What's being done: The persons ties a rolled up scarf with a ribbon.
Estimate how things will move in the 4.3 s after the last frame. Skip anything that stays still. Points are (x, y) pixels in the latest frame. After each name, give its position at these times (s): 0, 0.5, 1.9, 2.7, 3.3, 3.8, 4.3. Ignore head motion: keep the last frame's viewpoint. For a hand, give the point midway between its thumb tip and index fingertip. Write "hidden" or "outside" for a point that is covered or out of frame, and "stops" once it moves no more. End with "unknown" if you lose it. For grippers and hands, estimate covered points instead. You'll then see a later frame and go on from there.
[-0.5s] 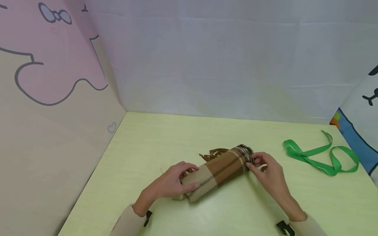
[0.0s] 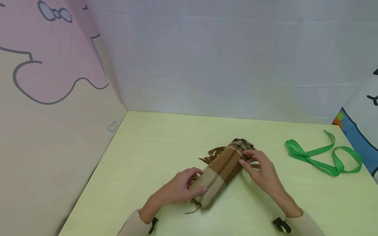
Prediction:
left hand: (205, 182) (214, 185) (217, 168) (233, 200) (227, 199) (226, 194) (221, 183)
right hand: (241, 158) (237, 158) (228, 168) (223, 148) (225, 147) (247, 143) (276, 137)

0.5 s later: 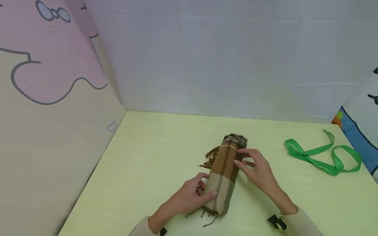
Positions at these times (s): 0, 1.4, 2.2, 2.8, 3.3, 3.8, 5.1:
left hand: (213, 185) (216, 168) (233, 200) (226, 199) (226, 193) (221, 182) (222, 185)
right hand: (236, 158) (227, 167) (222, 148) (224, 146) (247, 142) (276, 136) (330, 147)

